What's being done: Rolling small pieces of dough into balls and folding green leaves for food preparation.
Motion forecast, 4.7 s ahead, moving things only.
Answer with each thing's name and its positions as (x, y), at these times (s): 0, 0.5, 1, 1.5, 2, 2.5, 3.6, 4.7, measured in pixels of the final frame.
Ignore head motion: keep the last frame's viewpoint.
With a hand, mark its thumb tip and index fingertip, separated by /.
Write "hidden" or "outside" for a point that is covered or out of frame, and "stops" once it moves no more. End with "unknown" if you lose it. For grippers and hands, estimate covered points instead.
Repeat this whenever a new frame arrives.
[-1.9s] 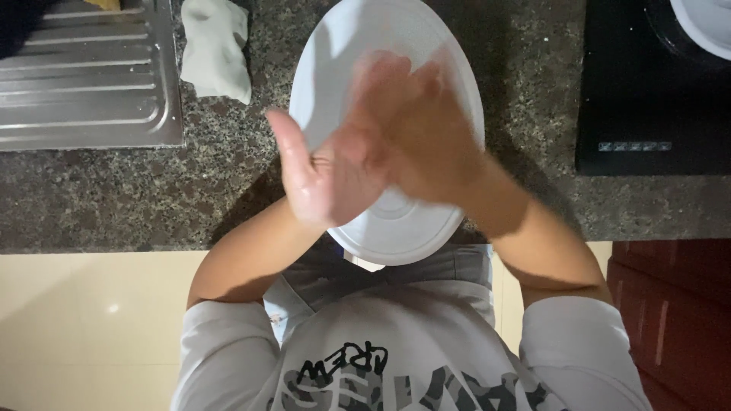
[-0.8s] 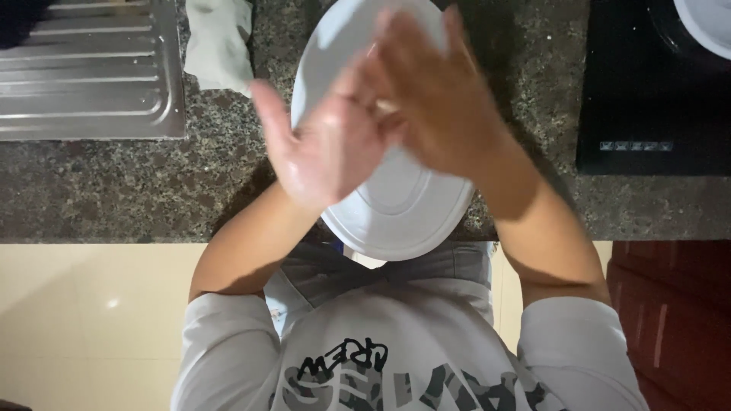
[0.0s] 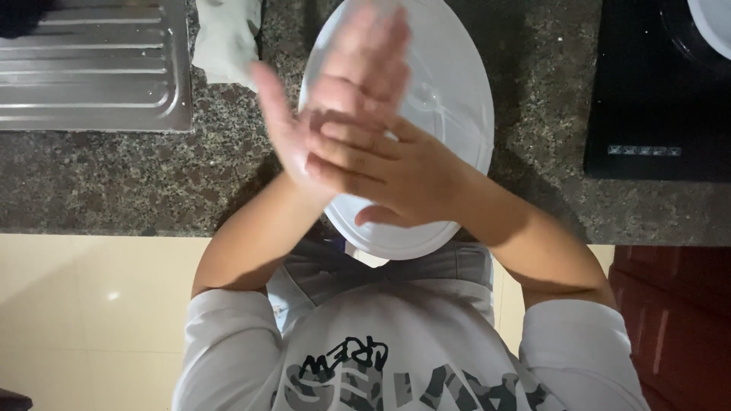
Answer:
left hand: (250, 58)/(366, 15) (266, 60)/(384, 20) (262, 58)/(385, 20) (221, 51)/outside (236, 56)/(356, 3) (243, 57)/(358, 4) (242, 62)/(347, 3) (265, 63)/(375, 16)
right hand: (354, 228)/(308, 158) (347, 185)/(322, 123) (353, 193)/(321, 128) (359, 209)/(319, 147) (360, 181)/(337, 102) (370, 187)/(355, 108) (382, 195)/(339, 110) (364, 191)/(336, 97)

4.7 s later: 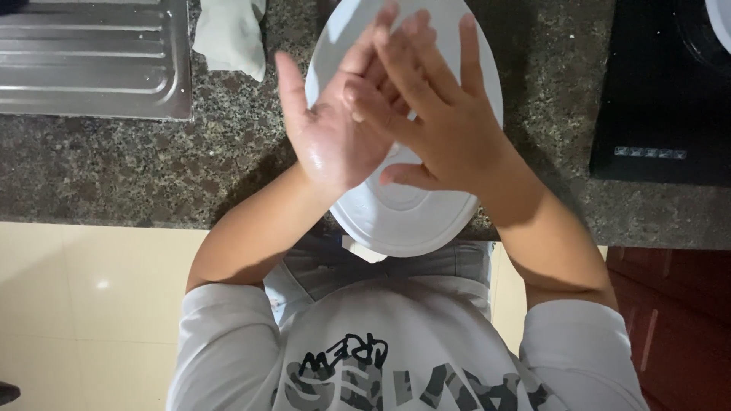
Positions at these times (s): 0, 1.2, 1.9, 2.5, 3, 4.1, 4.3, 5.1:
small white dough ball: hidden (348, 99) (338, 89) (358, 108) (341, 98) (336, 95) (336, 93) (405, 64)
clear plastic spoon: hidden (449, 105) (435, 85) (413, 108) (399, 107) (395, 103) (391, 107) (457, 60)
left hand: (273, 53)/(389, 7) (266, 51)/outside (253, 44)/outside (286, 88)/outside (254, 69)/outside (258, 72)/outside (256, 64)/outside (226, 33)/outside
right hand: (373, 190)/(346, 91) (441, 118)/(470, 81) (450, 69)/(485, 98) (418, 91)/(430, 111) (416, 90)/(408, 102) (404, 94)/(407, 108) (410, 97)/(404, 106) (479, 40)/(477, 71)

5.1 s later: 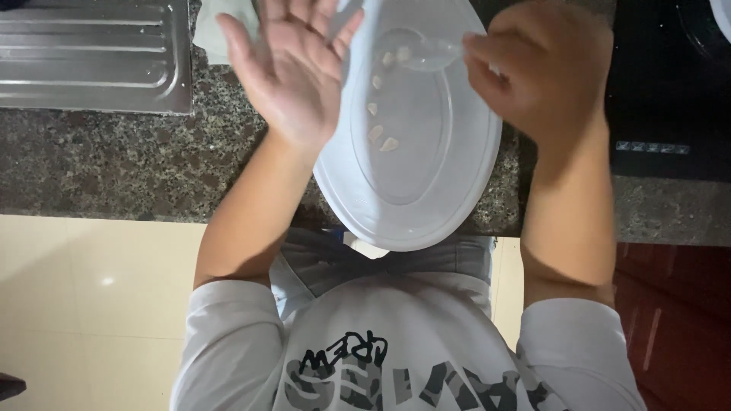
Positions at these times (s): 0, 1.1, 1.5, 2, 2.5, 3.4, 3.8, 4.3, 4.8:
small white dough piece: (389, 144) (389, 144) (389, 144) (389, 144) (389, 144) (399, 133) (379, 38) (362, 33) (372, 42)
clear plastic spoon: (457, 50) (453, 53) (453, 57) (456, 51) (476, 48) (435, 121) (453, 123) (439, 139) (438, 133)
left hand: (223, 23)/outside (243, 21)/outside (251, 23)/outside (391, 55)/(397, 35) (384, 70)/(391, 42) (407, 131)/(390, 126) (383, 43)/(368, 52) (349, 26)/(367, 54) (367, 41)/(375, 35)
right hand: (479, 30)/(477, 62) (464, 52)/(466, 56) (461, 58)/(467, 57) (464, 49)/(469, 51) (490, 47)/(492, 53) (436, 117)/(445, 115) (458, 119)/(460, 116) (448, 117)/(460, 114) (451, 64)/(465, 53)

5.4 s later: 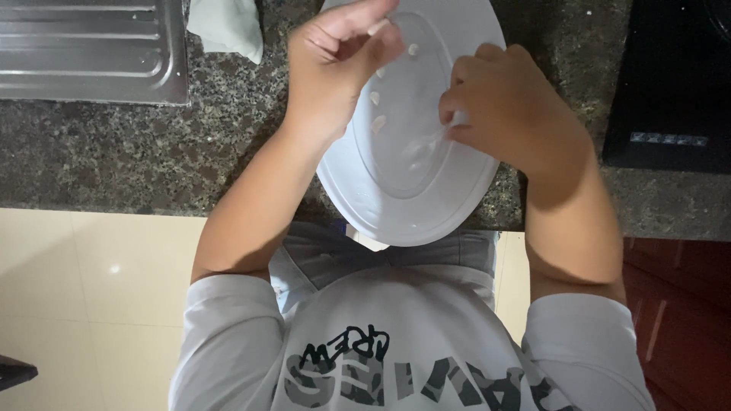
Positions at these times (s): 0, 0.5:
right hand: (450, 133)/(454, 127) (449, 84)/(465, 59)

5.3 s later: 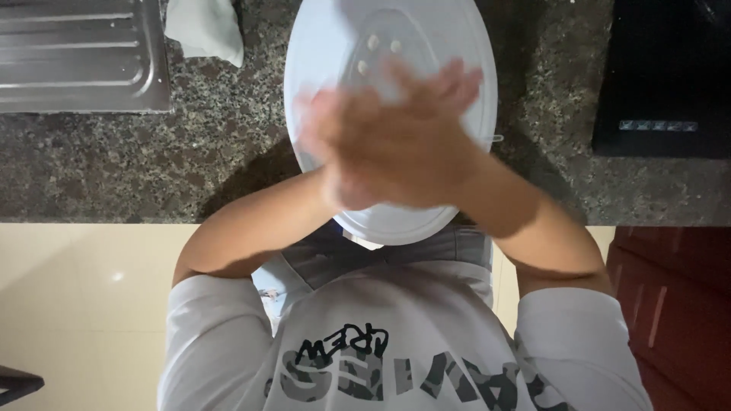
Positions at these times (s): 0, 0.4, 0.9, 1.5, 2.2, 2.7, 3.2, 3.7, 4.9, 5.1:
small white dough piece: hidden hidden hidden (381, 66) (355, 62) hidden hidden hidden hidden (360, 25)
left hand: (324, 73)/(387, 76) (364, 83)/(404, 74) (253, 56)/(400, 29) (378, 68)/(393, 11) (362, 72)/(387, 60) (345, 37)/(371, 6) (354, 58)/(375, 7) (372, 68)/(418, 49) (347, 62)/(318, 91) (351, 33)/(371, 8)
right hand: (472, 96)/(463, 70) (390, 85)/(389, 15) (381, 92)/(374, 9) unknown

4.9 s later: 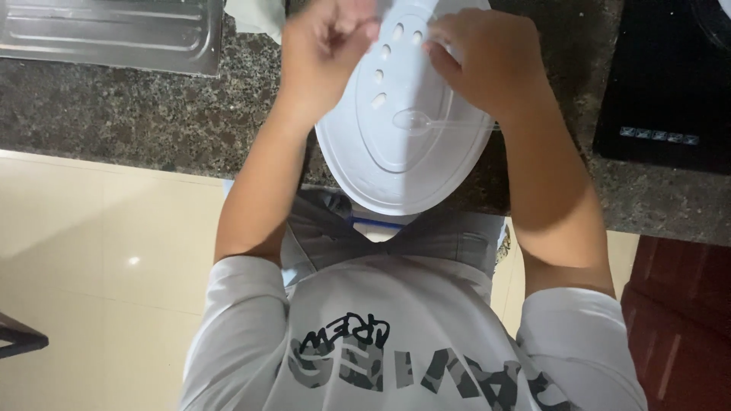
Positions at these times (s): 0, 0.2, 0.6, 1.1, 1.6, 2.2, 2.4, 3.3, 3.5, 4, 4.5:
small white dough piece: hidden outside outside outside outside (388, 14) hidden hidden hidden hidden hidden
left hand: (370, 24)/(343, 43) outside outside (379, 8)/outside outside (376, 11)/(401, 1) (389, 26)/outside outside outside/(426, 2) outside outside
right hand: (434, 44)/(432, 33) (424, 29)/(424, 9) (393, 36)/(403, 8) (397, 37)/(405, 2) (410, 50)/outside (390, 54)/outside (392, 31)/(393, 1) (345, 152)/(313, 76) (371, 123)/(340, 49) (351, 152)/(324, 70) (378, 115)/(356, 25)

